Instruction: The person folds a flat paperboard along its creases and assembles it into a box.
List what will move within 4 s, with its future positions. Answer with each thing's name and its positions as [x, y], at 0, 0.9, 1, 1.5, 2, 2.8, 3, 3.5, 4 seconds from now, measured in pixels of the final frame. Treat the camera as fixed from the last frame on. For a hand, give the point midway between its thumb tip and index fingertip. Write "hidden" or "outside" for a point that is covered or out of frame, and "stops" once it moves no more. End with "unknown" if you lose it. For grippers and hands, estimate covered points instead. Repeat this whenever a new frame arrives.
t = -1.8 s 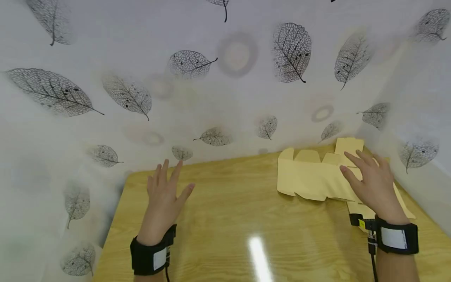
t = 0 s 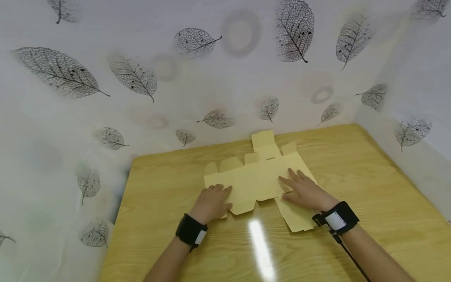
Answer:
left hand: [232, 195] [243, 205] [243, 205] [259, 222] [257, 219] [255, 208] [238, 186] [240, 175] [227, 173]
right hand: [279, 186] [283, 202] [284, 200] [257, 149] [258, 139] [263, 162] [264, 165] stops

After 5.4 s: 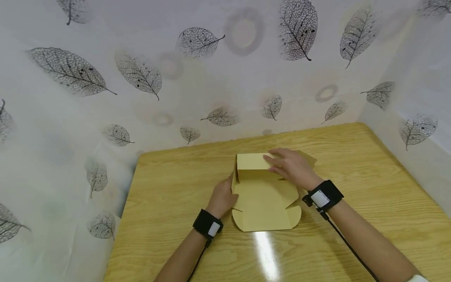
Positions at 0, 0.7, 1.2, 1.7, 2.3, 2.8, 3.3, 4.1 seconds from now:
tan paperboard box blank: [262, 186] [261, 185] [260, 186] [256, 185] [254, 181] stops
left hand: [237, 183] [246, 168] [240, 165] [240, 155] stops
right hand: [267, 164] [267, 164] [267, 166] [263, 163] [273, 160] [275, 161] [299, 153] [276, 176]

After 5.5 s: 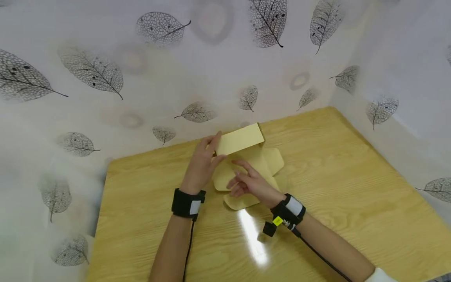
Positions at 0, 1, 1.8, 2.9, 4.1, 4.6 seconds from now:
left hand: [224, 146] [224, 161] [219, 144] [229, 161] [216, 147] [216, 148]
right hand: [237, 163] [257, 157] [263, 139] [268, 158] [260, 140] [260, 141]

